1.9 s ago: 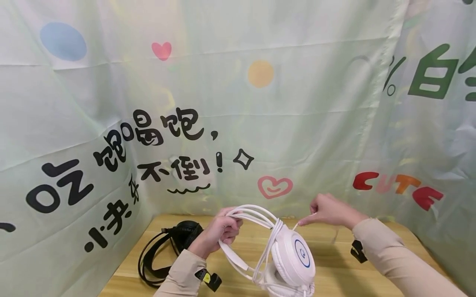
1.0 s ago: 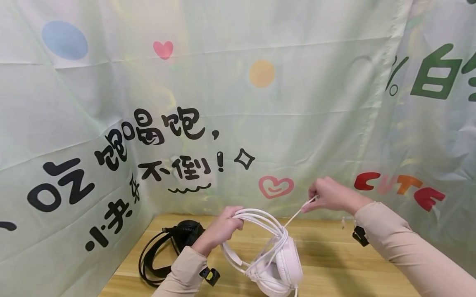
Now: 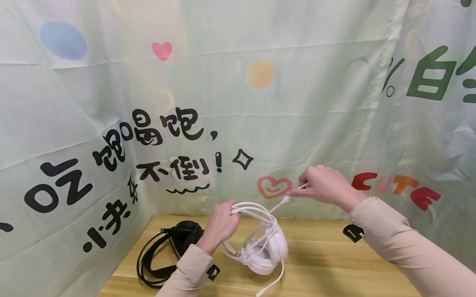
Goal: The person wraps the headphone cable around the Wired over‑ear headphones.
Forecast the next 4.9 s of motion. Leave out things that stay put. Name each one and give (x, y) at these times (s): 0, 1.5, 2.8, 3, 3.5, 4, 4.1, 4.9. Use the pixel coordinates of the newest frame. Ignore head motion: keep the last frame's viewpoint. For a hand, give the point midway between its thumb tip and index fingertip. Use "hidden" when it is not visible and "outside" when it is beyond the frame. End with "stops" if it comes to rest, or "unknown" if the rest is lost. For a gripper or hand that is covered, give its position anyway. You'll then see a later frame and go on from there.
white wired over-ear headphones: (257, 241) (248, 206) (260, 201) (262, 201) (267, 202) (268, 199) (268, 199) (273, 201)
left hand: (240, 216) (218, 194) (228, 195) (230, 195) (236, 197) (237, 195) (238, 195) (245, 198)
right hand: (304, 197) (291, 214) (278, 247) (275, 251) (269, 252) (270, 238) (270, 237) (270, 221)

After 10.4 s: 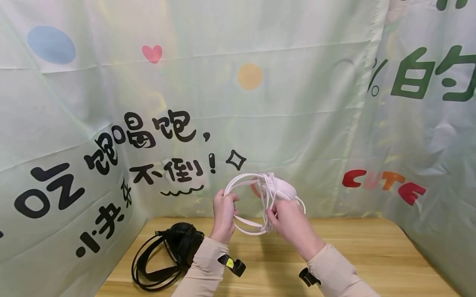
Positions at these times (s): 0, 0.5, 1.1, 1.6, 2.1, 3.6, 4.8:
white wired over-ear headphones: (267, 200) (269, 203) (271, 205) (271, 206) (269, 207) (285, 231) (296, 242)
left hand: (241, 198) (243, 201) (244, 202) (244, 203) (242, 205) (258, 227) (275, 239)
right hand: (274, 217) (274, 221) (271, 228) (271, 233) (270, 235) (281, 251) (291, 254)

